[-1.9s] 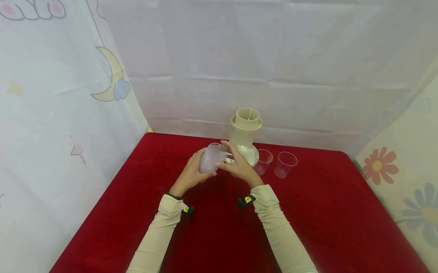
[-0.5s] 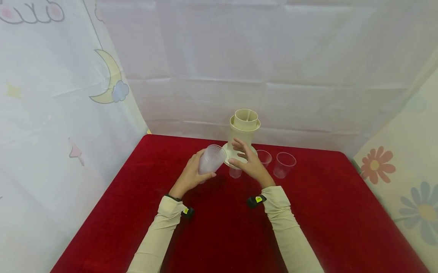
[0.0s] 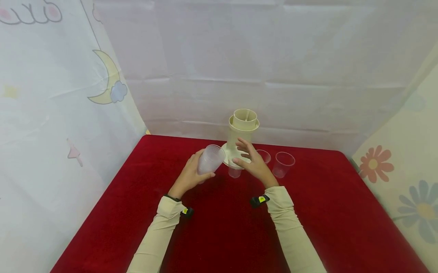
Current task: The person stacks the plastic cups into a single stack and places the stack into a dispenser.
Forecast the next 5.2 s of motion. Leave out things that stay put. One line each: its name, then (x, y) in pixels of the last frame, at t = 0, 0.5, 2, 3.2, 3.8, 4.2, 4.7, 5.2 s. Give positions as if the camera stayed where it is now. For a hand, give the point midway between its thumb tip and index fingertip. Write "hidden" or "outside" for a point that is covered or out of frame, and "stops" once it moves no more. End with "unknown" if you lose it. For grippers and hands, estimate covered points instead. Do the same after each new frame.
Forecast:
right hand: (241, 150) (247, 149) (265, 146) (279, 147) (288, 147) (293, 148) (300, 150) (301, 154)

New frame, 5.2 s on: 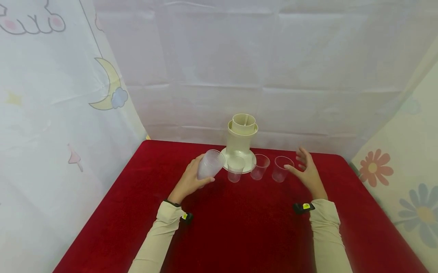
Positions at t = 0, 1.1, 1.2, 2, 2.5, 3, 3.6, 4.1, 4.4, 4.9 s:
clear plastic cup: (282, 168) (282, 168) (282, 168) (281, 168) (282, 166) (283, 163) (283, 162) (283, 161) (285, 159) (285, 155)
right hand: (300, 158) (292, 162) (292, 163) (291, 163) (293, 161) (294, 160) (295, 158) (295, 157) (297, 156) (298, 153)

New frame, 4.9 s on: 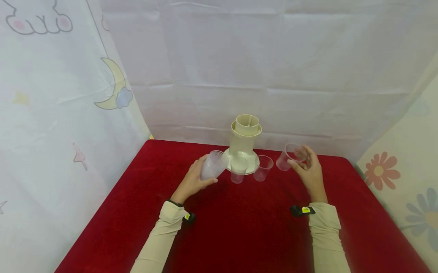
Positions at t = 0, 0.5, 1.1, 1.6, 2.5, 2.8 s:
clear plastic cup: (289, 156) (290, 154) (283, 151) (275, 146) (261, 143) (253, 146)
right hand: (302, 154) (301, 151) (294, 147) (287, 144) (271, 142) (264, 142)

